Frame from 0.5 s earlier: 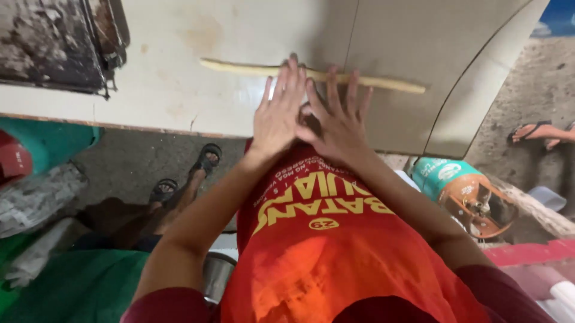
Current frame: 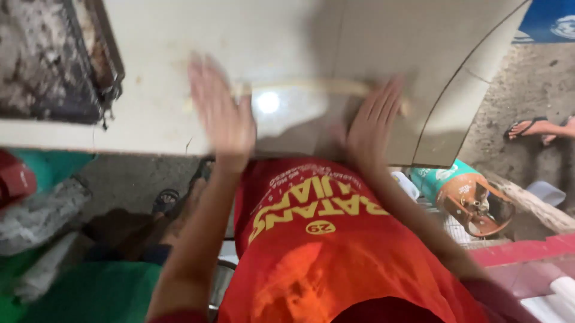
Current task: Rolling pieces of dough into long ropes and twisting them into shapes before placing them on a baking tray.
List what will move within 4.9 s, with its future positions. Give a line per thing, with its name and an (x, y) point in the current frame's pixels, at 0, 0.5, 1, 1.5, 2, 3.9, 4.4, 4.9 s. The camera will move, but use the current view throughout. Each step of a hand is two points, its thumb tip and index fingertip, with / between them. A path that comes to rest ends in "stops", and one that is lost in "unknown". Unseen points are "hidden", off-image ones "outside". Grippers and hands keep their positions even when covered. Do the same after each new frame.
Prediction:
pale dough piece: (301, 85) (311, 61) (307, 100) (306, 98) (314, 102) (286, 85) (311, 44) outside
left hand: (244, 82)/(204, 55) (211, 39)/(181, 9) (303, 137)/(296, 102) (237, 95)/(194, 71) (218, 116)/(177, 93) (268, 67)/(261, 67) outside outside

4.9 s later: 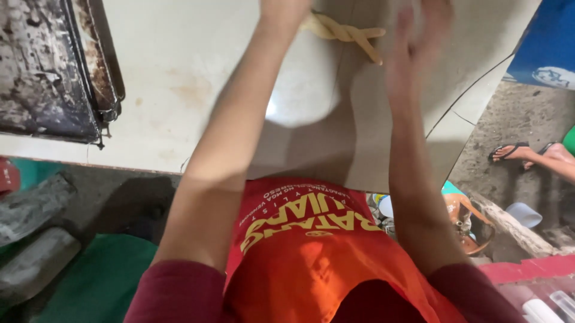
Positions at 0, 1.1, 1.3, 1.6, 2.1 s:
pale dough piece: (337, 31) (358, 31) (349, 28) (337, 24) outside
right hand: (408, 12)/outside (384, 47)/(379, 35) (411, 43)/(392, 40) (375, 29)/(384, 28) outside

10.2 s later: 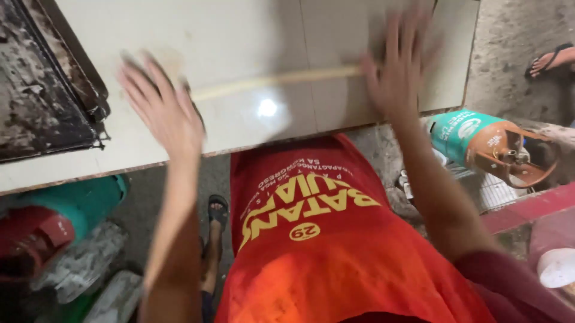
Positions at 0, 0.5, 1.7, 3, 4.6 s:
pale dough piece: (280, 79) (282, 51) (279, 37) (266, 70) outside
left hand: (178, 77)/(142, 54) (164, 62)/(122, 37) (196, 109)/(143, 89) (231, 83)/(216, 79) outside

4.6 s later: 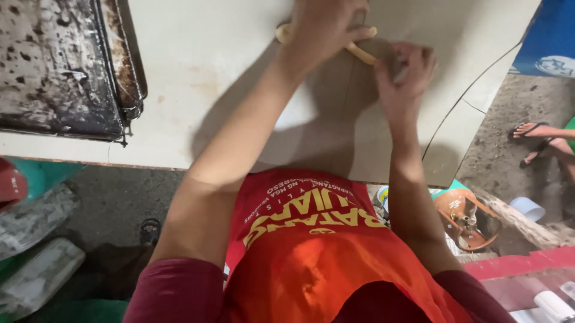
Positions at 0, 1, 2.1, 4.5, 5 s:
pale dough piece: (346, 43) (345, 47) outside outside outside
left hand: (372, 33)/(360, 16) (337, 30)/(335, 25) outside unknown
right hand: (381, 63)/(392, 49) (367, 57)/(367, 44) outside outside outside

